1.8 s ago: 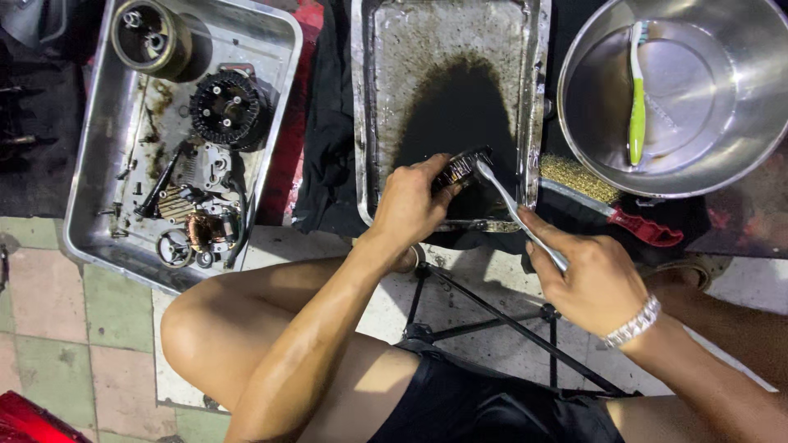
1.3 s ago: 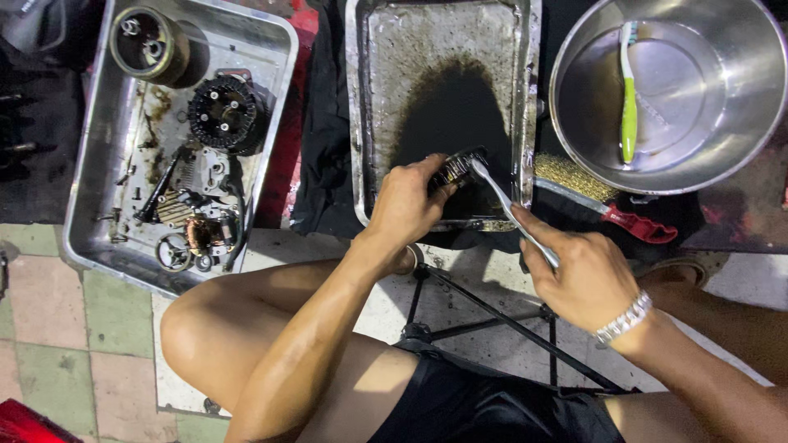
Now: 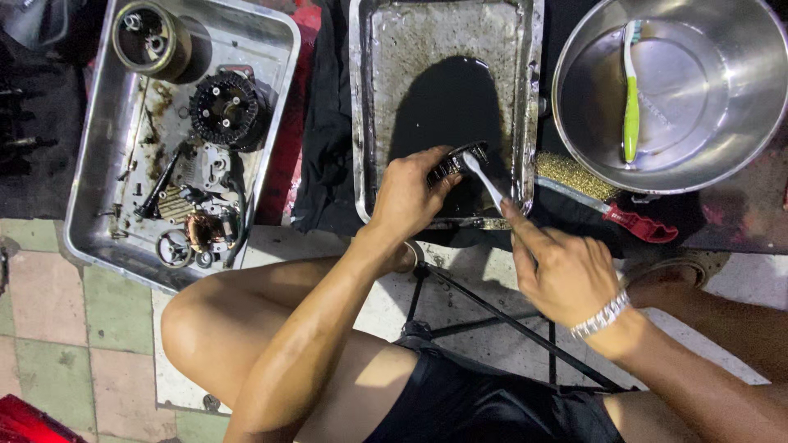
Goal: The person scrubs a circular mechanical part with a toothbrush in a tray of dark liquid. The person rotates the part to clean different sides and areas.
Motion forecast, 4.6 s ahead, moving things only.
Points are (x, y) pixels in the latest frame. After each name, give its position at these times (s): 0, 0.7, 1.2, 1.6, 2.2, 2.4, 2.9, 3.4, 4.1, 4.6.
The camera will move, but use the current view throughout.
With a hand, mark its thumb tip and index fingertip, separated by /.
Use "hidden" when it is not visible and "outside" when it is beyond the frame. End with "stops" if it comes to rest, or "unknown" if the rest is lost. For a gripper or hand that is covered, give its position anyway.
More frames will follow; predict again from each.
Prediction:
left hand: (457, 178)/(450, 149) (461, 177)/(453, 148) (456, 176)/(448, 147) (462, 179)/(450, 152) (464, 179)/(453, 154) (471, 179)/(455, 157) (475, 176)/(454, 160) (446, 181)/(439, 157) stops
right hand: (520, 242)/(508, 202) (523, 238)/(510, 196) (516, 242)/(506, 203) (512, 243)/(505, 201) (511, 246)/(507, 205) (505, 242)/(505, 203) (490, 254)/(495, 205) (496, 242)/(494, 198) (505, 238)/(495, 203) (506, 231)/(495, 194)

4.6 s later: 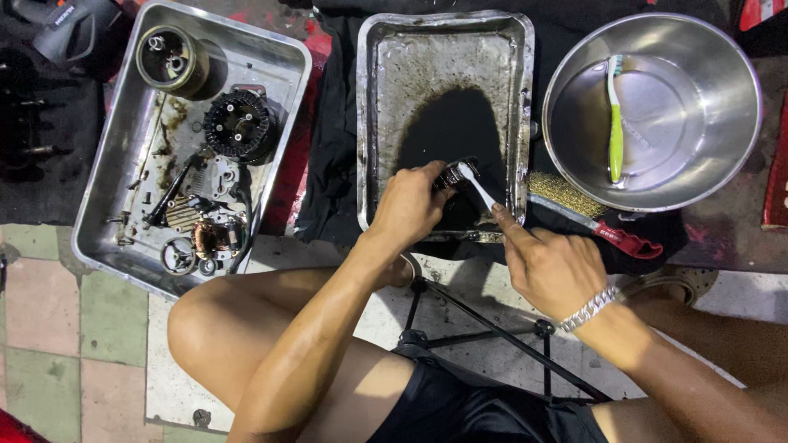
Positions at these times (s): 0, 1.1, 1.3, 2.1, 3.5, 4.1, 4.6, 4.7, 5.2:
round ribbed metal clutch hub: (456, 175) (458, 178) (459, 177) (441, 181) (439, 176) (436, 185) (443, 177) stops
white and grey toothbrush: (495, 208) (499, 209) (500, 214) (507, 215) (490, 211) (498, 221) (486, 225) (487, 211) (492, 222)
left hand: (448, 192)/(446, 171) (451, 195)/(449, 170) (450, 194)/(449, 170) (426, 196)/(429, 165) (437, 187)/(431, 161) (425, 204)/(421, 183) (431, 200)/(428, 175) stops
right hand: (508, 244)/(498, 210) (521, 248)/(505, 210) (525, 255)/(507, 216) (521, 245)/(511, 208) (502, 242)/(491, 207) (512, 251)/(502, 216) (506, 257)/(496, 224) (494, 240)/(487, 203) (504, 251)/(496, 213)

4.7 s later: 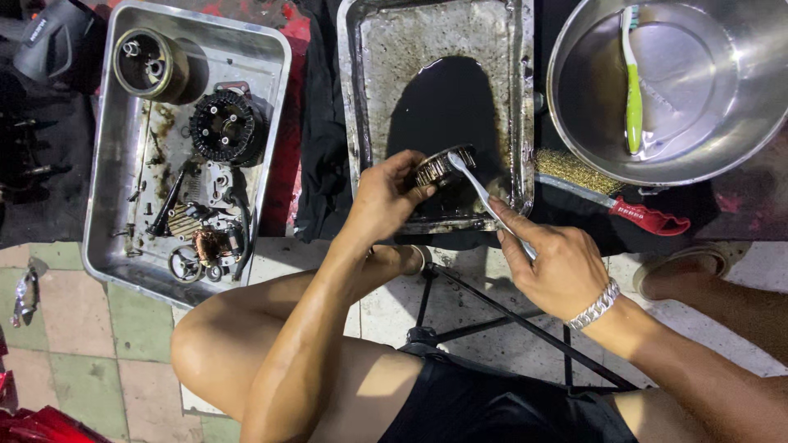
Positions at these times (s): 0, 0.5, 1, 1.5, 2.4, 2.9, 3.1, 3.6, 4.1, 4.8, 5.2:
round ribbed metal clutch hub: (443, 167) (444, 165) (449, 164) (430, 173) (442, 162) (434, 167) (426, 172) (429, 165) (437, 164) stops
white and grey toothbrush: (491, 206) (499, 215) (542, 221) (530, 232) (528, 213) (509, 202) (501, 204) (496, 212) (490, 211) stops
left hand: (433, 191)/(430, 165) (437, 189)/(433, 162) (427, 197)/(418, 165) (398, 196)/(412, 157) (439, 188)/(436, 168) (426, 188)/(417, 154) (424, 196)/(415, 159) (420, 191)/(415, 160) (437, 181)/(429, 147) (439, 184)/(435, 147) (442, 178)/(433, 142)
right hand: (501, 236)/(490, 197) (514, 246)/(503, 204) (552, 255)/(545, 212) (547, 274)/(544, 228) (541, 244)/(530, 204) (524, 231)/(514, 192) (514, 232)/(502, 197) (508, 244)/(499, 205) (505, 242)/(494, 204) (506, 236)/(492, 196) (510, 245)/(495, 208)

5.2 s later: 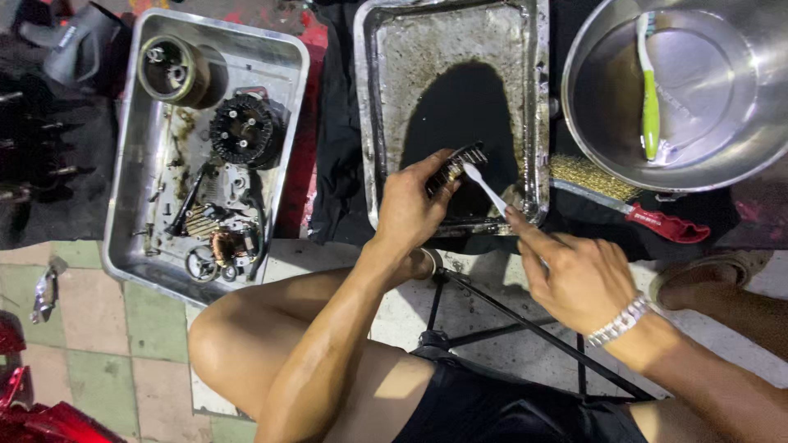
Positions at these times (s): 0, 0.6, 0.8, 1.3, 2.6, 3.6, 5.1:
round ribbed metal clutch hub: (456, 169) (455, 167) (456, 163) (474, 169) (453, 168) (467, 162) (471, 163)
white and grey toothbrush: (506, 212) (527, 225) (543, 213) (553, 219) (507, 188) (490, 194) (515, 160)
left hand: (457, 182)/(449, 146) (451, 183)/(446, 148) (447, 181)/(443, 150) (447, 193)/(448, 159) (463, 213)/(418, 136) (477, 207)/(429, 134) (478, 207)/(438, 128)
right hand: (526, 250)/(510, 212) (547, 257)/(532, 219) (554, 244)/(542, 202) (558, 250)/(553, 206) (522, 216)/(512, 180) (500, 220)/(492, 190) (539, 173)/(503, 149)

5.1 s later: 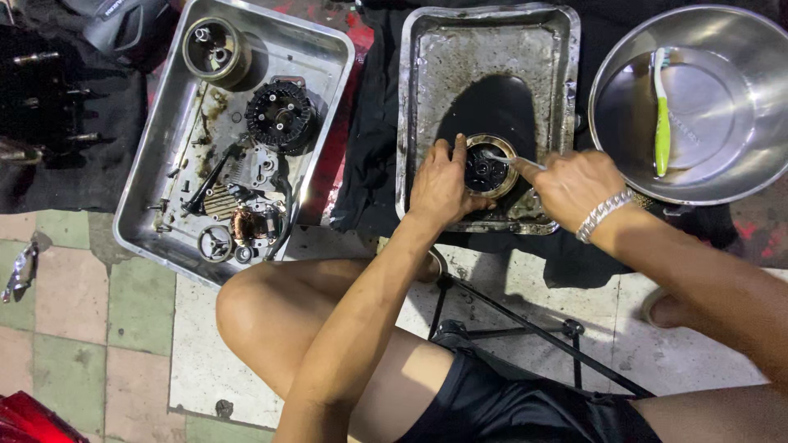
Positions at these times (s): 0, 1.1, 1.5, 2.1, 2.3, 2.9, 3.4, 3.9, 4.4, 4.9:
round ribbed metal clutch hub: (485, 166) (490, 153) (499, 147) (496, 149) (501, 145) (505, 148) (478, 151) (471, 151) (473, 148) (479, 151)
white and grey toothbrush: (527, 165) (540, 177) (533, 186) (537, 170) (525, 187) (527, 195) (558, 179) (511, 186) (499, 202) (513, 182)
left hand: (488, 207)/(458, 132) (482, 156)/(487, 126) (484, 145)/(493, 118) (486, 146)/(495, 125) (489, 146)/(496, 127) (490, 147)/(498, 128) (467, 149)/(468, 136) (459, 149)/(462, 137) (461, 145)/(464, 124) (464, 145)/(471, 128)
right hand: (548, 177)/(516, 155) (562, 197)/(542, 173) (548, 202)/(530, 183) (571, 194)/(542, 168) (547, 214)/(534, 196) (547, 219)/(533, 196) (572, 211)/(564, 182) (529, 205)/(514, 188) (508, 212)/(495, 201) (548, 206)/(517, 179)

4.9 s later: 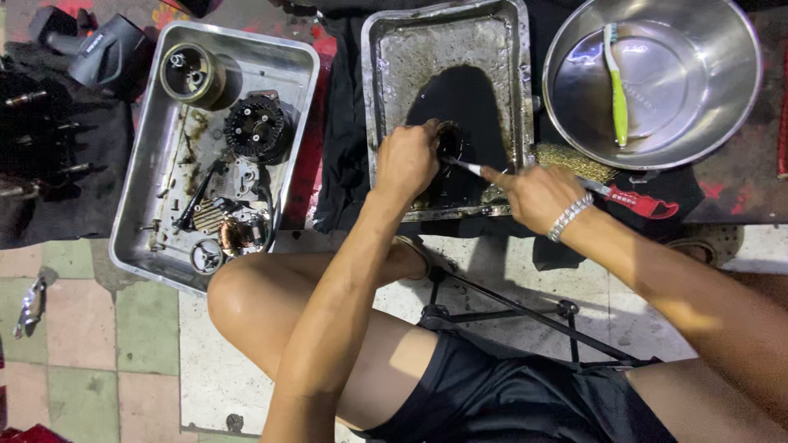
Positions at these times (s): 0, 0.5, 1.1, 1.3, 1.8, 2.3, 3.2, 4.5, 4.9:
round ribbed metal clutch hub: (446, 144) (446, 147) (452, 147) (452, 148) (452, 147) (450, 144) (438, 135) (461, 132) (464, 133)
white and grey toothbrush: (483, 171) (479, 190) (482, 190) (493, 165) (483, 188) (483, 191) (486, 171) (491, 174) (481, 184)
left hand: (430, 139)/(436, 124) (430, 147)/(433, 137) (437, 147)/(438, 138) (439, 145)/(438, 138) (435, 146)/(436, 139) (444, 136)/(445, 126) (424, 146)/(412, 111) (443, 142)/(440, 106) (446, 141)/(442, 106)
right hand: (518, 190)/(487, 168) (494, 204)/(480, 190) (495, 208)/(481, 192) (520, 184)/(499, 165) (497, 200)/(485, 191) (495, 206)/(484, 187) (505, 195)/(494, 171) (511, 193)/(503, 181) (491, 202)/(483, 186)

